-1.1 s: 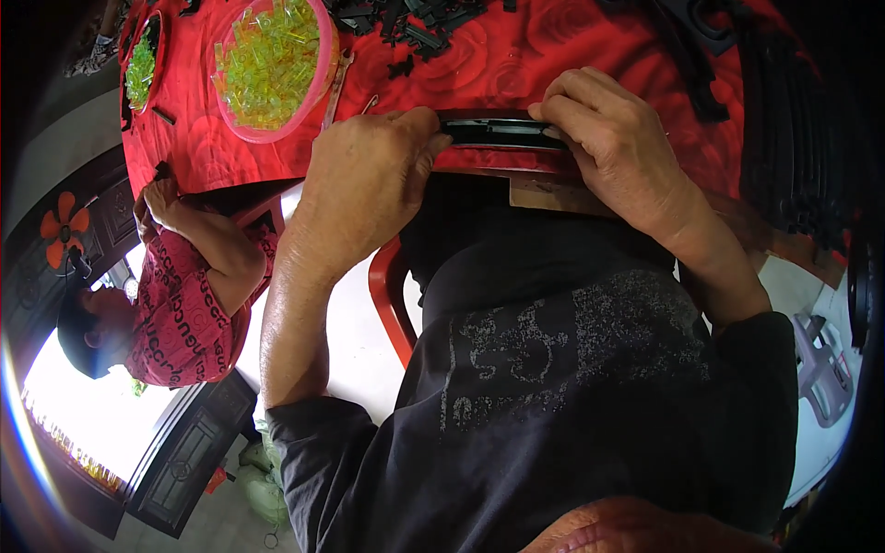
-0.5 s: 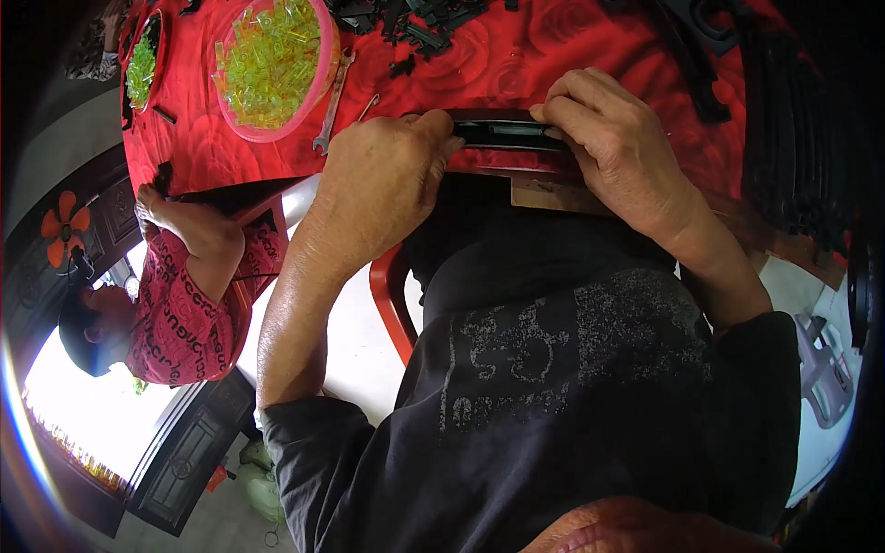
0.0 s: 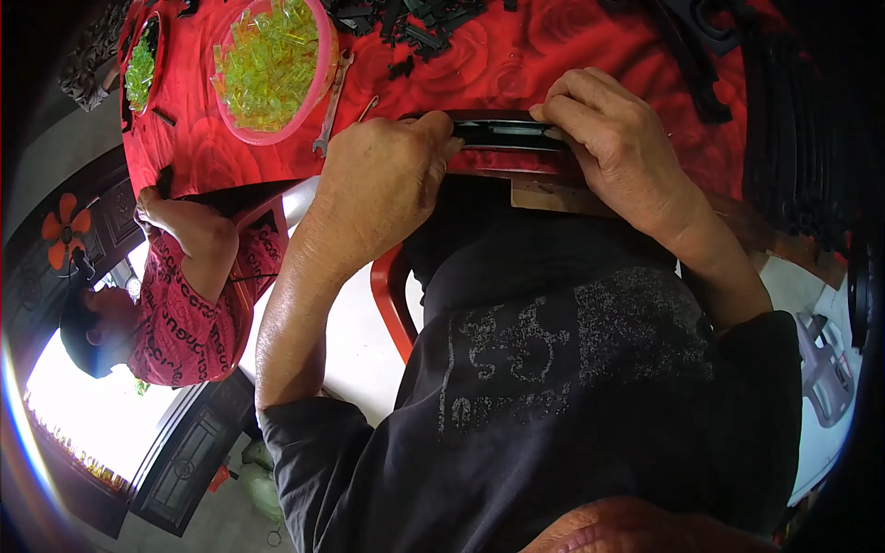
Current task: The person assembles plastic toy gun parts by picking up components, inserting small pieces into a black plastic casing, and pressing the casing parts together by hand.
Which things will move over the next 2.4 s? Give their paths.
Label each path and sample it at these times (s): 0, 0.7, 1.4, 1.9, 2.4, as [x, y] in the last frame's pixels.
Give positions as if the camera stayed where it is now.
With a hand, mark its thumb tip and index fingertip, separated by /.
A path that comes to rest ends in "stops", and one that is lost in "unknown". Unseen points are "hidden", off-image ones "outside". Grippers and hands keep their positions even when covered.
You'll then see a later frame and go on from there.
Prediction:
long black plastic toy gun casing: [507, 130] [528, 143] [539, 163] [547, 159] [516, 136]
left hand: [446, 153]/[431, 145] [471, 162]/[456, 157] [489, 183]/[480, 179] [496, 180]/[492, 176] [464, 162]/[463, 146]
right hand: [561, 119]/[547, 113] [578, 135]/[564, 131] [589, 158]/[583, 154] [585, 158]/[584, 151] [556, 129]/[551, 123]

